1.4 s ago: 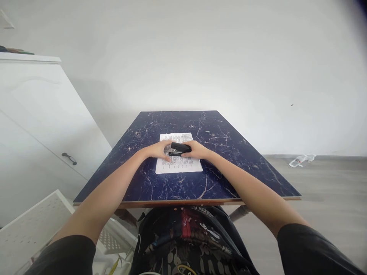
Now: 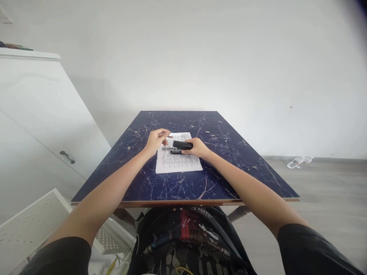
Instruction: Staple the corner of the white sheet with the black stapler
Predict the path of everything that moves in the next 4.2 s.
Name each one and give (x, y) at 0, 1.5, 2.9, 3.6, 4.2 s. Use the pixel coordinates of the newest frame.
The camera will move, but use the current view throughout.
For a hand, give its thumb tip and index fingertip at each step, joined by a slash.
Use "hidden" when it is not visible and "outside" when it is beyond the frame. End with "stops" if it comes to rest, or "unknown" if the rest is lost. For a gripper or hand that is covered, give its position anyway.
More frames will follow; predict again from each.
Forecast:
black stapler: (181, 147) (185, 144) (182, 146) (215, 151) (213, 152)
white printed sheet: (178, 154) (178, 154) (179, 156) (208, 157) (206, 156)
left hand: (170, 131)/(170, 134) (174, 145)/(174, 145) (174, 147)/(178, 144) (174, 142)/(174, 143) (156, 131)/(157, 133)
right hand: (183, 152)/(186, 151) (187, 149)/(188, 147) (181, 151)/(182, 148) (214, 157)/(216, 156) (197, 139)/(200, 132)

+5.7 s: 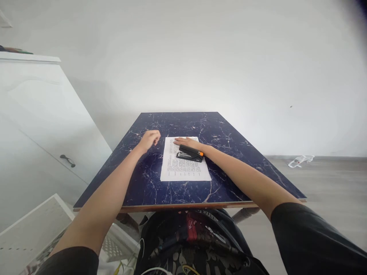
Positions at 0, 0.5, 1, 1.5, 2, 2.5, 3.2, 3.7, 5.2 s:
black stapler: (190, 154) (192, 153) (215, 140) (213, 144) (209, 145) (206, 147) (204, 147) (202, 147) (191, 152)
white printed sheet: (184, 159) (186, 159) (181, 156) (180, 152) (179, 144) (181, 145) (180, 145) (181, 145) (181, 155)
left hand: (160, 135)/(157, 140) (178, 151)/(176, 142) (168, 146)/(168, 139) (170, 141)/(175, 139) (167, 136)/(171, 131) (168, 137)/(173, 134) (169, 138)/(174, 134) (169, 138)/(174, 134) (164, 141)/(168, 140)
right hand: (179, 149)/(172, 143) (190, 155)/(190, 151) (216, 143)/(216, 142) (208, 138)/(213, 145) (205, 136)/(216, 141) (201, 137)/(205, 148) (199, 139)/(203, 148) (195, 143)/(200, 150) (191, 144)/(187, 139)

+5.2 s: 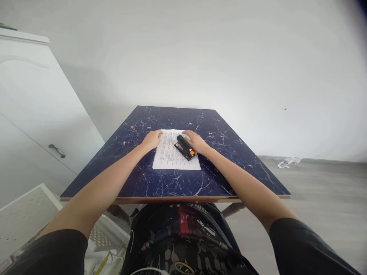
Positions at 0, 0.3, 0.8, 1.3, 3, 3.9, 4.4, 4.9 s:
black stapler: (185, 147) (189, 147) (203, 145) hidden (207, 149) (189, 156) stops
white printed sheet: (175, 150) (181, 149) (194, 147) hidden (198, 150) (181, 158) stops
left hand: (159, 135)/(163, 135) (157, 136)/(163, 137) (156, 136)/(161, 136) (149, 132)/(149, 129) (150, 132)/(151, 129) stops
right hand: (186, 139)/(182, 134) (192, 148)/(182, 138) (203, 146)/(196, 137) unknown

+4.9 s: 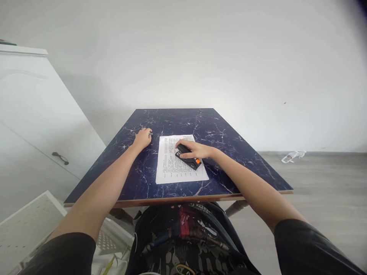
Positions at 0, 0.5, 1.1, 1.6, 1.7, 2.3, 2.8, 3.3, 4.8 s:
black stapler: (188, 156) (188, 156) (188, 156) (187, 154) (185, 151) (186, 138) (183, 142) (182, 145) (181, 146)
left hand: (149, 135)/(152, 132) (152, 134)/(155, 134) (149, 135)/(152, 134) (147, 135)/(150, 133) (147, 135)/(150, 134) (173, 152)/(176, 148) (172, 152)/(176, 140) (172, 154)/(177, 141) (165, 155)/(172, 141)
right hand: (181, 157)/(176, 150) (180, 156)/(176, 150) (180, 156)/(176, 150) (187, 158)/(176, 142) (185, 154)/(178, 142) (188, 136)/(181, 126) (183, 141)/(176, 133) (188, 135)/(184, 134) (189, 142)/(186, 143)

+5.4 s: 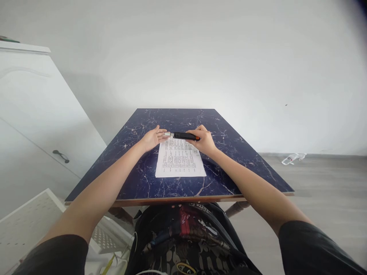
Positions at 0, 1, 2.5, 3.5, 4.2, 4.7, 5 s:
black stapler: (185, 136) (183, 141) (183, 144) stops
left hand: (162, 125)/(167, 131) (162, 126)/(164, 127) (179, 144)/(177, 144) (162, 135)/(160, 135) (167, 143)/(168, 143) stops
right hand: (187, 139)/(185, 134) (183, 144)/(184, 138) (185, 137)/(183, 137) (214, 133)/(210, 132) stops

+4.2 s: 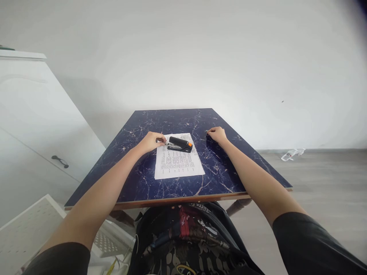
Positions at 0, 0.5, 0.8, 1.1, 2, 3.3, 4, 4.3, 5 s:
black stapler: (180, 144) (180, 144) (180, 144) (180, 144) (180, 144) (181, 144) (202, 134) (202, 135) (200, 143)
white printed sheet: (178, 156) (178, 156) (178, 156) (178, 156) (178, 156) (178, 156) (175, 154) (171, 150) (170, 146)
left hand: (165, 144)/(166, 144) (165, 145)/(166, 145) (165, 144)/(167, 144) (166, 145)/(167, 144) (166, 145)/(167, 144) (171, 145)/(170, 139) (162, 139)/(158, 136) (159, 131)/(157, 130) (155, 127)/(152, 126)
right hand: (210, 133)/(207, 133) (209, 134)/(207, 134) (209, 134)/(207, 134) (209, 134)/(207, 134) (209, 134)/(207, 134) (184, 150)/(182, 146) (201, 136)/(201, 131) (198, 136)/(199, 134) (195, 141)/(199, 143)

